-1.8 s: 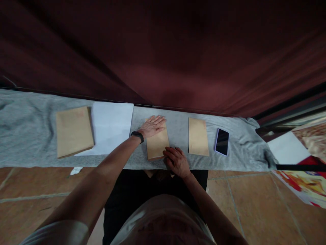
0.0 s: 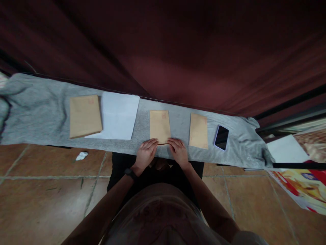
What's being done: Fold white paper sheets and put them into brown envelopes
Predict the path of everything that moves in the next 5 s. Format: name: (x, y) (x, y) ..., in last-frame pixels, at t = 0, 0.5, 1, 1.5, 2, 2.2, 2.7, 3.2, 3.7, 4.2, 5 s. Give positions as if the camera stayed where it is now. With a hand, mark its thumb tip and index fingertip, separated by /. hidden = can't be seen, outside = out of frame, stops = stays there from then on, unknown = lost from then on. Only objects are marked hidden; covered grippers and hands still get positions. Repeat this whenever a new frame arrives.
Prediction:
left hand: (156, 148)/(160, 143) (157, 144)/(157, 145) (154, 141)/(155, 143) (159, 151)/(163, 140) (156, 153)/(160, 141) (155, 153)/(157, 141) (161, 151)/(164, 141) stops
right hand: (170, 146)/(166, 142) (169, 143)/(167, 144) (168, 141)/(166, 142) (165, 143)/(162, 140) (157, 153)/(158, 142) (160, 153)/(161, 142) (166, 151)/(165, 142) (161, 137)/(160, 129) (163, 118)/(164, 111) (164, 136)/(162, 128) (152, 124)/(151, 116)

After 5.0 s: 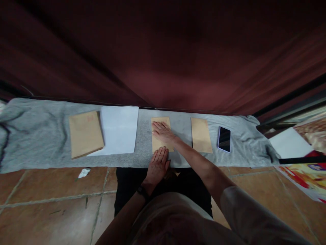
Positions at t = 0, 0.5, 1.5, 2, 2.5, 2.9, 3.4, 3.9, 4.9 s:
brown envelope: (162, 135) (162, 135) (163, 134) (162, 134) (162, 133) (168, 129) (172, 134) (169, 135) (168, 136)
left hand: (168, 161)/(169, 149) (167, 163)/(168, 153) (162, 164)/(158, 151) (162, 159)/(162, 150) (159, 149)/(153, 140) (168, 145)/(165, 137) (169, 149)/(167, 152) (164, 151)/(160, 152) (174, 127)/(176, 121)
right hand: (154, 133)/(152, 126) (160, 155)/(156, 146) (169, 162)/(170, 150) (170, 161)/(170, 151) (169, 159)/(170, 149) (172, 146)/(170, 146) (169, 150)/(167, 153) (180, 156)/(175, 151) (177, 158)/(174, 149)

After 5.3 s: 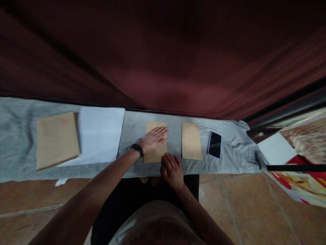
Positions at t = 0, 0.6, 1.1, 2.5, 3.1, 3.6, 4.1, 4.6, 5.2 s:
left hand: (165, 140)/(168, 132) (163, 160)/(168, 150) (160, 176)/(164, 160) (160, 174)/(165, 162) (160, 175)/(167, 162) (161, 174)/(164, 163) (159, 178)/(163, 163) (152, 180)/(157, 163) (149, 176)/(154, 164)
right hand: (164, 167)/(162, 158) (164, 168)/(163, 158) (165, 161)/(161, 153) (153, 145)/(151, 137) (153, 132)/(156, 124) (161, 155)/(159, 145) (162, 172)/(161, 160) (165, 173)/(162, 161) (160, 174)/(158, 163)

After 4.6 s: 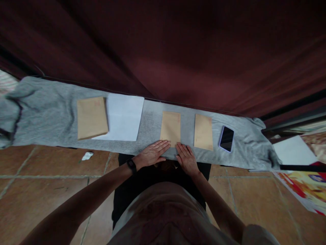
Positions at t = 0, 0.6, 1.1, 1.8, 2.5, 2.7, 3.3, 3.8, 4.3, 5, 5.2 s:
brown envelope: (171, 129) (171, 129) (171, 128) (172, 128) (199, 132) (206, 132) (203, 132) stops
left hand: (166, 160)/(170, 147) (163, 157)/(168, 148) (163, 146)/(162, 137) (167, 140)/(162, 137) (175, 145)/(172, 143) (175, 145)/(172, 143) (190, 147)/(190, 141) (195, 146)/(197, 140) (193, 146)/(195, 145) stops
right hand: (177, 156)/(175, 146) (173, 156)/(171, 147) (181, 152)/(180, 143) (180, 142)/(182, 143) unknown

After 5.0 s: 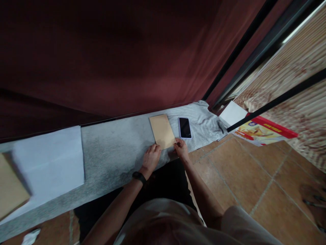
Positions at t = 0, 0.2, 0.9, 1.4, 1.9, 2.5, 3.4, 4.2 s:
white paper sheet: (46, 167) (46, 167) (46, 167) (46, 167) (46, 167) (45, 170) (118, 156) (124, 150)
left hand: (160, 151)/(161, 151) (159, 151)/(161, 150) (158, 152)/(161, 151) (158, 152)/(161, 149) (128, 168)/(127, 160) (76, 183)/(75, 177) (142, 170)/(141, 169) (116, 166)/(112, 157)
right hand: (175, 144)/(174, 140) (175, 144)/(174, 140) (174, 145)/(173, 141) (174, 144)/(173, 141) (167, 151)/(164, 146) (145, 164)/(138, 161) (143, 152)/(142, 146) (145, 149)/(144, 146)

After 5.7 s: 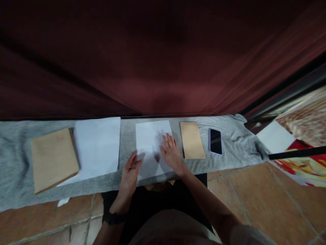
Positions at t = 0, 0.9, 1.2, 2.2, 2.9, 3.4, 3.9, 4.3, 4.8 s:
left hand: (140, 158)/(137, 151) (143, 153)/(140, 144) (158, 155)/(155, 145) (155, 147)/(151, 137) (163, 135)/(163, 128) (161, 138)/(163, 131) (159, 166)/(161, 156) (152, 173)/(153, 160) (152, 178)/(151, 164)
right hand: (161, 146)/(163, 136) (157, 157)/(158, 147) (159, 157)/(159, 147) (163, 148)/(163, 138) (159, 147)/(161, 138) (163, 146)/(163, 138) (159, 140)/(159, 133) (159, 163)/(158, 152) (165, 174)/(164, 162)

